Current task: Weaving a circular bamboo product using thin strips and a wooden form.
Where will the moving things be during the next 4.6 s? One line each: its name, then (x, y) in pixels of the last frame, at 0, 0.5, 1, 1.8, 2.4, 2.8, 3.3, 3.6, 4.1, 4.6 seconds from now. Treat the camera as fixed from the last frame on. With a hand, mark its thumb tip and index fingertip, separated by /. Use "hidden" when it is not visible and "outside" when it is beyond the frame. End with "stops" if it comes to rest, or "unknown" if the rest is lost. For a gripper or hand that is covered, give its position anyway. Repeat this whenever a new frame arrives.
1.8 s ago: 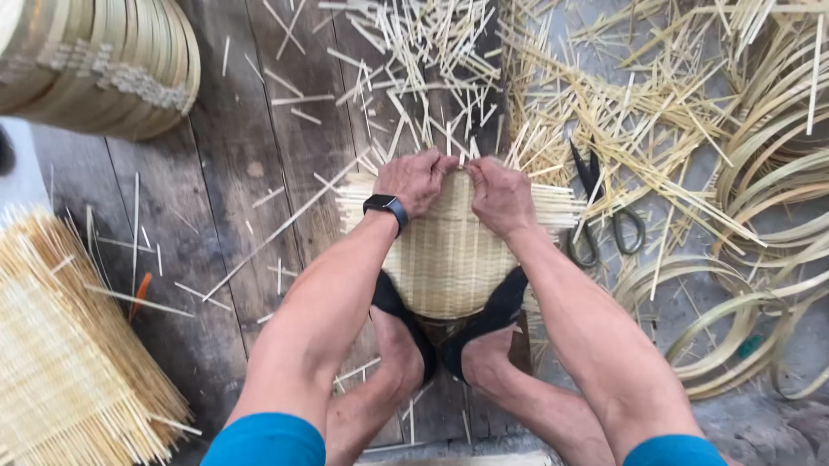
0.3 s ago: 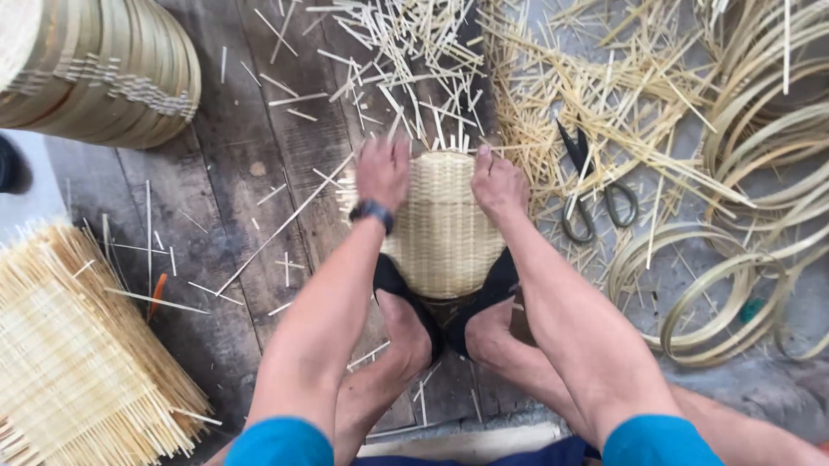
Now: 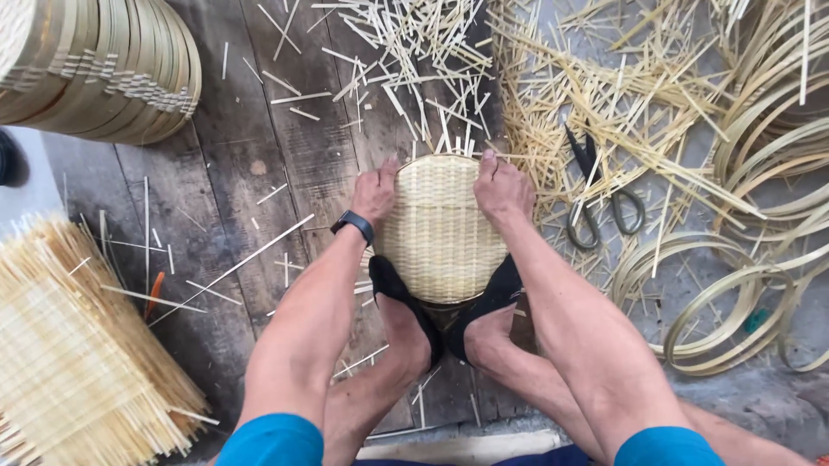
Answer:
round woven bamboo tray: (440, 229) (443, 163) (438, 186) (445, 200) (447, 207) (449, 206) (447, 211) stops
round wooden form: hidden hidden (438, 189) (445, 197) (447, 204) (449, 203) (448, 210) stops
large metal scissors: (597, 189) (597, 189) (586, 178) (556, 245) (522, 178) (520, 180) (533, 193) (522, 181) (538, 186) (544, 192)
left hand: (394, 154)/(391, 182) (430, 134)/(398, 124) (434, 239)/(442, 216) (472, 217)/(427, 163) (469, 222)/(427, 171) (466, 234)/(438, 172) (456, 241)/(456, 179) (446, 248)/(462, 184) (490, 238)/(465, 185) (467, 261)/(474, 205)
right hand: (488, 151)/(489, 187) (732, 132)/(742, 149) (579, 218)/(613, 189) (545, 265)/(576, 246) (536, 195)/(560, 185) (531, 190)/(556, 184) (551, 197)/(559, 193) (517, 194)/(548, 171) (525, 193)/(556, 170) (561, 200)/(562, 188)

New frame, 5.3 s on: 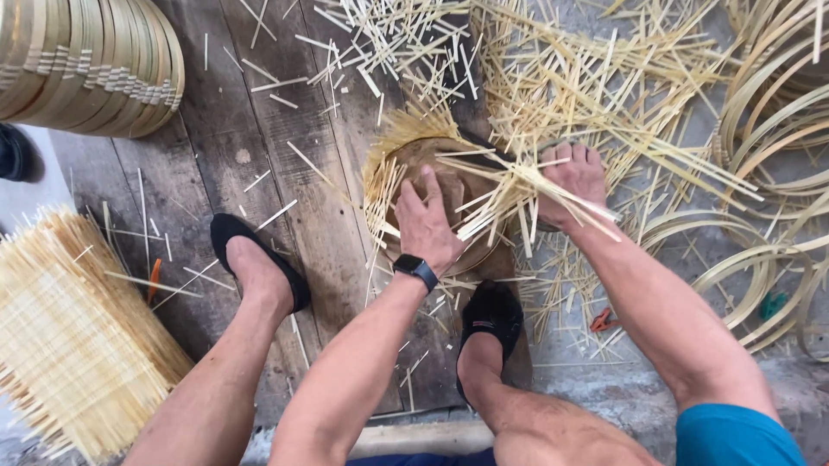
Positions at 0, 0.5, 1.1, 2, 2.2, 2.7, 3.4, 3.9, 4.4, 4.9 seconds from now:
large metal scissors: (516, 166) (513, 169) (527, 169) (540, 174) (544, 176) (548, 177) (563, 204) (587, 189) (600, 262) (607, 145)
left hand: (469, 232)/(422, 165) (456, 246)/(443, 167) (456, 236)/(444, 162) (422, 229)/(456, 177) (473, 218)/(388, 174) (461, 238)/(413, 163) (432, 250)/(445, 171) (450, 251)/(463, 170) (450, 157)/(437, 137) (430, 150)/(423, 131)
right hand: (550, 175)/(558, 169) (539, 179)/(550, 169) (546, 181)/(562, 181) (544, 174)/(564, 171) (541, 181)/(567, 169) (550, 173)/(573, 165) (557, 181)/(565, 179) (577, 183)/(575, 195) (601, 278)/(608, 276) (599, 172)/(617, 179)

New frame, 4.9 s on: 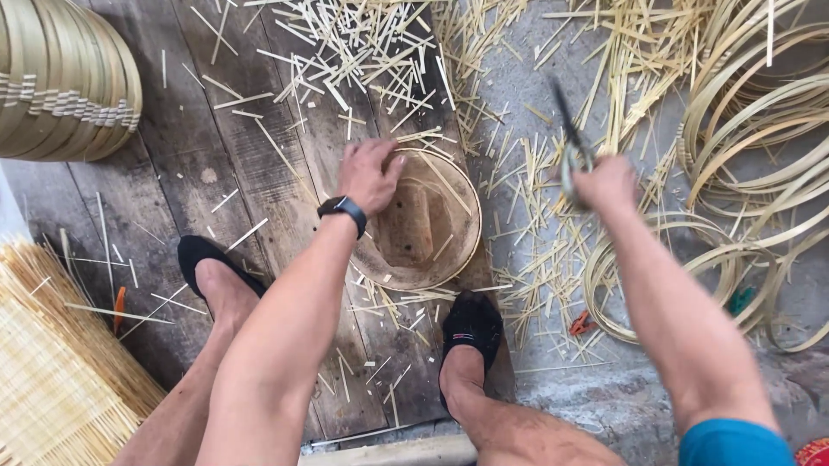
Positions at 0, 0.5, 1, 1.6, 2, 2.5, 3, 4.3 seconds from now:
round woven bamboo tray: (412, 219) (417, 228) (417, 230) (423, 220) (424, 217) (426, 210) (424, 195) (348, 179)
round wooden form: (413, 220) (422, 231) (419, 231) (424, 215) (425, 215) (426, 208) (447, 206) (455, 214)
large metal scissors: (575, 145) (553, 166) stops
left hand: (401, 156)/(393, 136) (459, 167)/(446, 163) (356, 185)/(357, 182) (348, 216)/(360, 214) (379, 243)/(386, 247) (414, 267)/(423, 266) (404, 254)/(387, 208) (285, 219)/(298, 212)
right hand: (570, 170)/(588, 176) (482, 215)/(484, 213) (482, 234)/(483, 231) (495, 238)/(486, 236) (490, 238)/(481, 241) (479, 248)/(474, 245) (448, 207)/(478, 180) (505, 241)/(487, 220)

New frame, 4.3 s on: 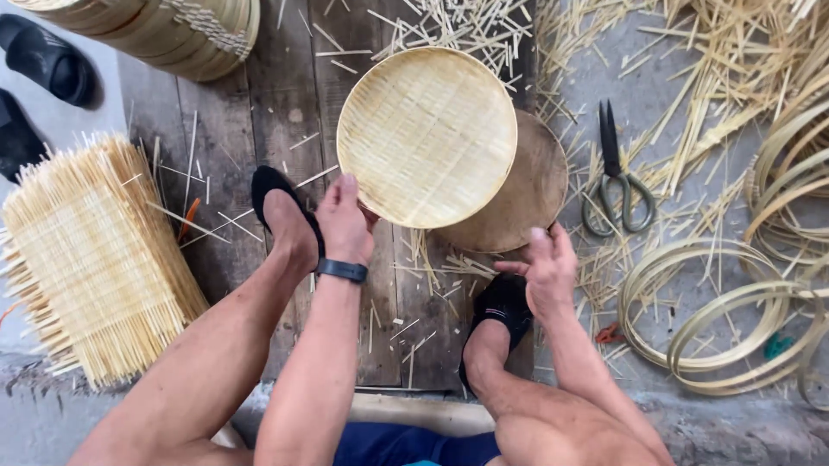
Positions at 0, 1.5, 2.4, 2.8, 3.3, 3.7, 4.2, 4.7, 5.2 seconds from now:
round woven bamboo tray: (426, 137) outside outside outside outside outside hidden hidden hidden
round wooden form: (512, 192) (444, 179) (444, 179) (444, 179) (444, 179) (444, 179) hidden hidden hidden
woven bamboo mat: (93, 265) (93, 265) (93, 265) (93, 265) (66, 260) (32, 234) (468, 192) (451, 187) (449, 178)
left hand: (343, 175)/(354, 174) outside outside (176, 204)/(128, 166) (150, 286)/(127, 279) (76, 299)/(79, 278) (394, 277)/(413, 249) (421, 221)/(386, 181) (419, 218)/(384, 179)
right hand: (546, 233)/(530, 215) (485, 268)/(475, 260) (490, 266)/(480, 260) (512, 239)/(503, 245) (451, 266)/(443, 269) (472, 249)/(462, 258) (594, 212)/(564, 208) (566, 207)/(564, 206) (500, 215)/(531, 185)

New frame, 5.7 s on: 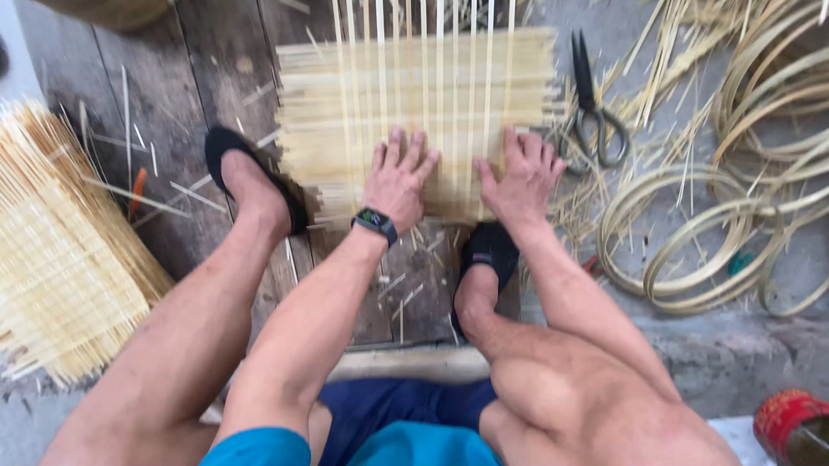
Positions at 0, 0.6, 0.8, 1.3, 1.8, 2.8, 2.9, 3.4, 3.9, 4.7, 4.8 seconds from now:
woven bamboo mat: (421, 127) (417, 104) (419, 96) (415, 134) stops
thin bamboo hoop: (712, 256) (736, 256) (739, 259) (639, 100) (508, 175) (481, 199) (475, 150) (476, 178) (391, 124) (416, 141) (419, 141)
left hand: (412, 193)/(434, 151) (425, 208)/(437, 136) (427, 207)/(439, 135) (448, 91)/(486, 89) (406, 108)/(434, 112) (372, 91)/(420, 119) (340, 79)/(384, 92) (347, 59)/(356, 98) (282, 69)/(301, 103) (346, 139)/(340, 135) (345, 138)/(340, 132)
right hand: (480, 166)/(507, 129) (665, 249)/(692, 246) (660, 271)/(664, 277) (692, 206)/(678, 199) (651, 132)/(651, 99) (598, 25)/(579, 31) (694, 29)/(607, 57) outside/(585, 45) (578, 66)/(552, 107) (502, 127)/(511, 116) (505, 129)/(510, 120)

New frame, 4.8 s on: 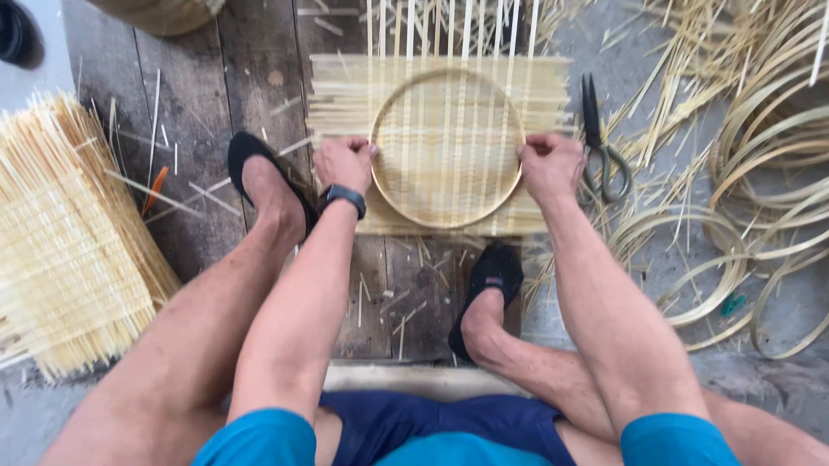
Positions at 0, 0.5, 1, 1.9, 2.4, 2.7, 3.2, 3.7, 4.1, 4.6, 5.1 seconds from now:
large metal scissors: (597, 146) (597, 146) (597, 146) (597, 146) (597, 146) (597, 146) (597, 146) (597, 146) (597, 146) (588, 145) (580, 156)
woven bamboo mat: (443, 145) (443, 145) (443, 145) (455, 123) (456, 109) (458, 148) (455, 153) (448, 144) (453, 139) (455, 103) (467, 109)
thin bamboo hoop: (448, 148) (448, 148) (454, 155) (460, 145) (459, 130) (457, 159) (452, 162) (446, 156) (450, 145) (451, 119) (456, 128)
left hand: (371, 144)/(366, 139) (373, 138)/(368, 130) (379, 150)/(372, 144) (458, 75)/(457, 68) (454, 77)/(460, 67) (470, 72)/(455, 87) (466, 70)/(449, 91) (409, 73)/(404, 100) (444, 101)/(421, 97) (445, 201)/(457, 175) (476, 141)/(436, 73)
right hand: (522, 149)/(527, 141) (524, 148)/(530, 145) (526, 154)/(533, 150) (412, 225)/(414, 175) (431, 163)/(432, 138) (487, 81)/(487, 80) (513, 90)/(510, 110) (516, 86)/(508, 114) (588, 93)/(590, 103) (590, 187)/(595, 190) (574, 197)/(602, 180)

